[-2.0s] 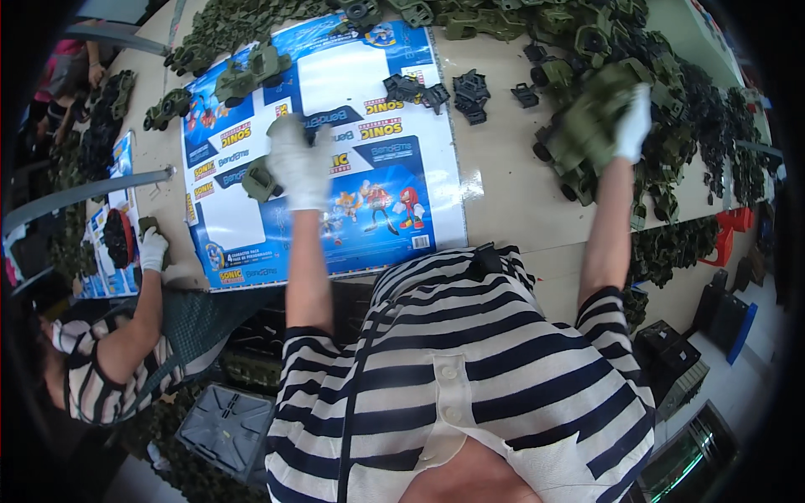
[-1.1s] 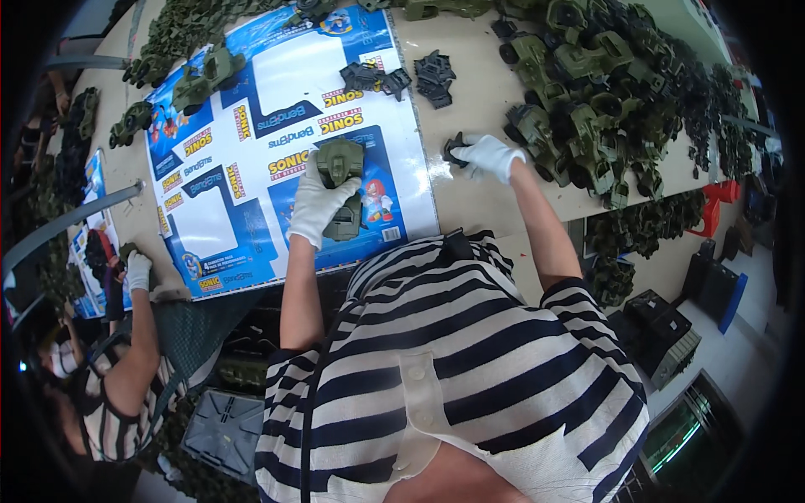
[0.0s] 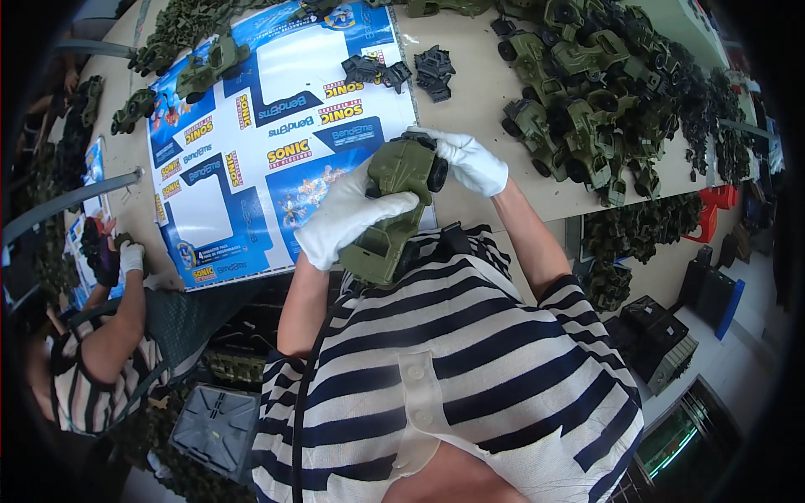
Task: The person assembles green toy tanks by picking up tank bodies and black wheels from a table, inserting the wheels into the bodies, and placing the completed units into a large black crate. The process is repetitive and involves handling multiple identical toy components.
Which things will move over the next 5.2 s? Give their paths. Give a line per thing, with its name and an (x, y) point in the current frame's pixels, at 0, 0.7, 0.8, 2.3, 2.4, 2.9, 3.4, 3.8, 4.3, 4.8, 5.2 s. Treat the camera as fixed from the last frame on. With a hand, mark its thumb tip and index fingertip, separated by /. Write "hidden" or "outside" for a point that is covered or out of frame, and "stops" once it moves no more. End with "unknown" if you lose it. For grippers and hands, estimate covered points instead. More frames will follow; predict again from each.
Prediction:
green toy vehicle: (392, 207) (413, 194) (405, 198) hidden hidden hidden hidden hidden hidden hidden hidden
green toy vehicle: (211, 68) (211, 68) (211, 68) (281, 118) (298, 153) (324, 188) (374, 208) (389, 215) (407, 192) (395, 212) (473, 124)
small black plastic part: (419, 138) (410, 127) (399, 130) hidden hidden hidden hidden hidden hidden hidden hidden
small black plastic part: hidden hidden hidden hidden hidden (453, 149) (415, 134) (407, 143) (402, 123) (390, 148) hidden
left hand: (414, 202)/(402, 161) (421, 169)/(374, 126) (400, 159)/(373, 120) (304, 140)/(294, 120) (332, 186)/(328, 174) (343, 177)/(295, 170) (384, 200)/(366, 157) (406, 204)/(390, 163) (422, 177)/(365, 128) (389, 167)/(378, 139) (366, 126)/(362, 112)
right hand: (438, 143)/(407, 133) (440, 110)/(400, 124) (434, 116)/(394, 121) (504, 35)/(509, 37) (497, 37)/(502, 37) (468, 157)/(475, 151) (429, 145)/(412, 127) (430, 145)/(397, 137) (427, 111)/(398, 123) (393, 171)/(394, 137) (507, 74)/(506, 67)

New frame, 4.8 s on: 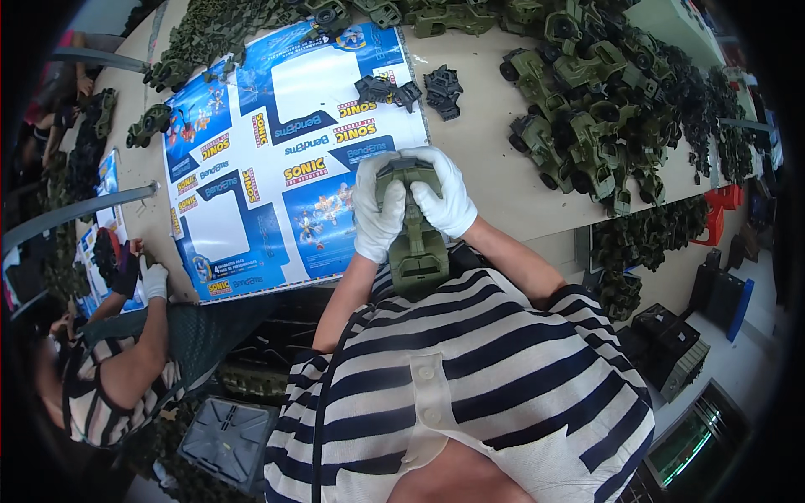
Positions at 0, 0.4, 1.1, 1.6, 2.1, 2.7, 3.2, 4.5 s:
green toy vehicle: (413, 224) (485, 132) hidden hidden hidden hidden hidden hidden
green toy vehicle: (148, 124) (148, 124) (136, 130) (146, 119) (336, 178) (382, 197) (388, 222) (418, 218)
green toy vehicle: hidden hidden hidden (170, 95) (267, 161) stops
small black plastic part: hidden hidden (443, 104) (443, 104) (443, 104) (451, 119) (442, 154) (415, 155)
left hand: (405, 183)/(392, 157) (381, 144)/(375, 131) (175, 92)/(144, 103) (178, 99)/(169, 116) (342, 222)/(320, 196) (400, 187)/(369, 157) (390, 200)/(393, 178) (402, 194)/(401, 142)
right hand: (408, 187)/(408, 155) (512, 91)/(511, 84) (451, 151)/(465, 121) (454, 157)/(467, 129) (442, 147)/(455, 120) (443, 131)/(464, 115) (446, 172)/(439, 146) (424, 183)/(420, 144)

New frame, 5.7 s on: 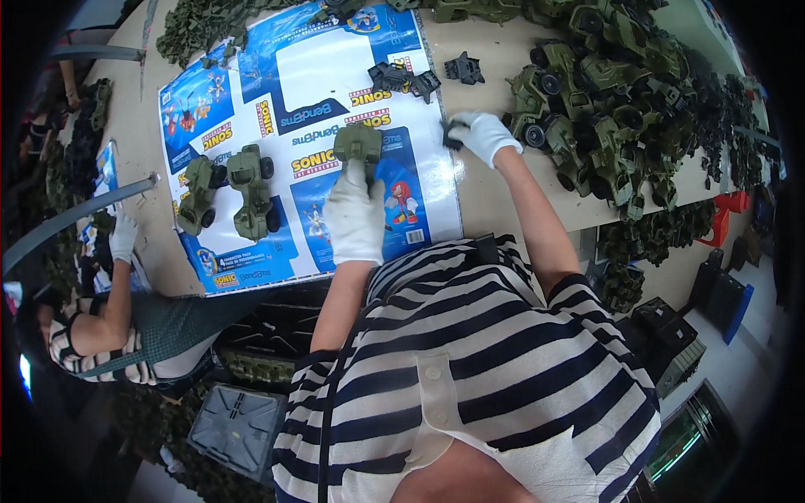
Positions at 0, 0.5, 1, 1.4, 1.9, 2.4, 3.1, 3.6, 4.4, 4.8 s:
green toy vehicle: (358, 163) (371, 186) (418, 223) (420, 223) (446, 218) (446, 228) hidden hidden hidden hidden
green toy vehicle: (252, 191) (252, 191) (252, 191) (252, 191) (252, 191) (252, 191) (287, 171) (356, 179) (363, 191) (401, 216)
small black plastic part: (453, 136) (453, 148) (446, 151) (445, 151) (437, 148) (435, 163) hidden hidden hidden hidden
small black plastic part: (468, 70) (468, 70) (468, 70) (468, 70) (468, 70) (468, 70) (468, 70) (466, 116) (457, 153) (428, 145)
small black plastic part: (458, 67) (458, 67) (458, 67) (458, 67) (458, 67) (458, 67) (458, 67) (468, 107) (478, 116) (478, 116)
left hand: (384, 189)/(354, 166) (387, 181)/(347, 143) (430, 213)/(407, 161) (434, 213)/(407, 159) (453, 195)/(411, 140) (437, 173)/(427, 153) (300, 177)/(273, 169) (373, 177)/(354, 154) (373, 178)/(339, 158) (404, 211)/(397, 167)
right hand: (455, 130)/(457, 122) (446, 158)/(454, 131) (466, 157)/(436, 142) (469, 157)/(434, 142) (462, 128)/(424, 138) (444, 170)/(442, 156) (512, 56)/(522, 37) (481, 116)/(463, 109) (460, 160)/(463, 146) (433, 153)/(425, 130)

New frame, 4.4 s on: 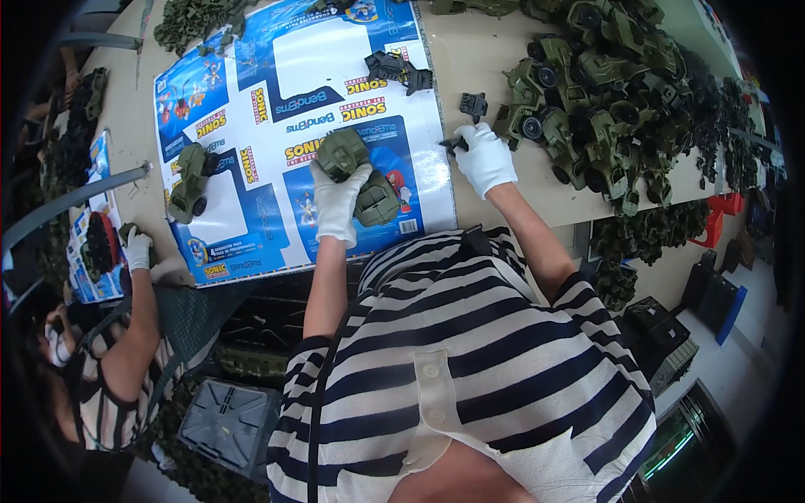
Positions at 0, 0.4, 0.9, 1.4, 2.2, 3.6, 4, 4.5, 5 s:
green toy vehicle: (357, 179) (396, 203) (405, 216) (408, 218) (428, 218) hidden hidden hidden hidden
green toy vehicle: (191, 182) (191, 182) (191, 182) (191, 182) (191, 182) (337, 173) (345, 178) (389, 213) (397, 215)
small black plastic part: (453, 143) (425, 132) (435, 139) (435, 145) (425, 153) hidden hidden hidden hidden
small black plastic part: (473, 106) (473, 106) (473, 106) (473, 106) (473, 106) (449, 127) (451, 132) (426, 135) (424, 139)
left hand: (368, 166)/(334, 146) (399, 197)/(393, 154) (414, 206)/(408, 157) (419, 208)/(411, 157) (399, 166)/(411, 137) (353, 166)/(319, 143) (362, 169)/(331, 146) (409, 198)/(403, 161) (418, 198)/(408, 164)
right hand: (456, 151)/(459, 138) (430, 142)/(422, 119) (450, 149)/(433, 131) (453, 153)/(433, 138) (416, 189)/(427, 139) (439, 140)/(454, 116) (438, 144)/(455, 115) (439, 145)/(421, 128) (441, 149)/(420, 130)

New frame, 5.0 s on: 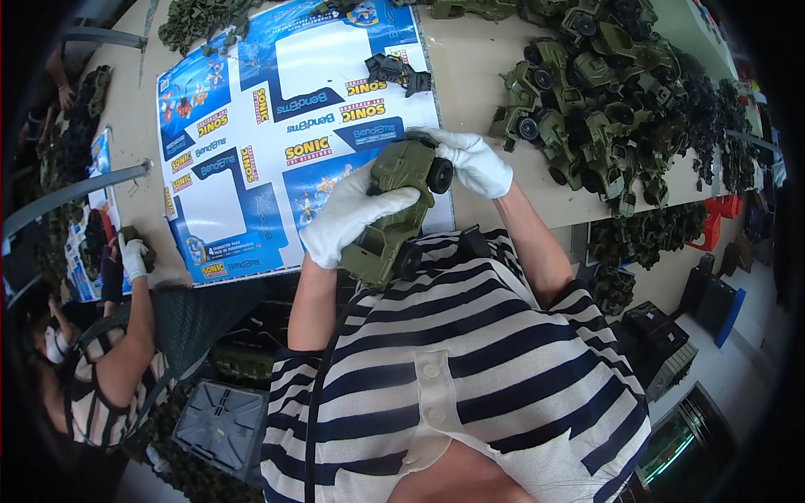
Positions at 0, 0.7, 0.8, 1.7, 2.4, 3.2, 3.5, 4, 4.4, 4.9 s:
green toy vehicle: (518, 107) (518, 107) (518, 107) (518, 107) (516, 84) hidden hidden hidden hidden hidden
green toy vehicle: (395, 211) (448, 189) (449, 199) (682, 47) hidden hidden hidden hidden hidden hidden
green toy vehicle: hidden hidden hidden hidden hidden hidden (208, 173) (225, 163) (330, 199) (354, 190)
small black plastic part: (421, 140) (432, 126) (428, 134) hidden hidden hidden hidden hidden hidden hidden
small black plastic part: (418, 82) (418, 82) (418, 82) (418, 82) (418, 82) (418, 82) (418, 82) (418, 82) (418, 88) (436, 146)
left hand: (415, 195)/(405, 163) (454, 176)/(395, 124) (442, 175)/(396, 118) (390, 145)/(389, 140) (403, 185)/(402, 182) (410, 201)/(403, 198) (400, 195)/(391, 191) (257, 180)/(219, 136) (341, 176)/(348, 170) (371, 184)/(324, 156)
right hand: (438, 149)/(418, 130) (460, 105)/(421, 125) (455, 113)/(419, 128) (712, 60)/(708, 81) (502, 138)/(515, 107) (509, 156)/(516, 146) (513, 135)/(516, 126) (458, 112)/(462, 98) (421, 91)/(429, 76) (452, 154)/(442, 132)

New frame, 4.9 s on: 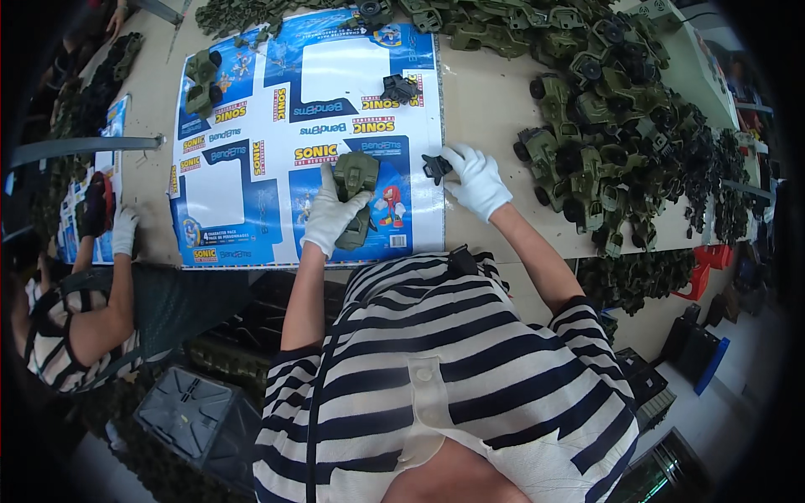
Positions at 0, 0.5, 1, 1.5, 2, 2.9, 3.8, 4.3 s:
green toy vehicle: (353, 199) (392, 227) (395, 230) (416, 246) (450, 229) hidden hidden hidden
small black plastic part: (436, 167) (419, 162) (425, 168) (424, 179) hidden hidden hidden hidden
left hand: (371, 195)/(330, 163) (403, 221)/(391, 180) (410, 221)/(399, 177) (400, 200)/(403, 158) (415, 185)/(409, 175) (465, 275)/(457, 274) (413, 393)/(418, 385) (406, 404)/(409, 393)
right hand: (451, 178)/(444, 156) (431, 164)/(408, 155) (440, 167)/(413, 157) (440, 191)/(423, 161) (478, 174)/(482, 168) (425, 218)/(411, 207) (394, 295)/(385, 285) (380, 336)/(380, 326)

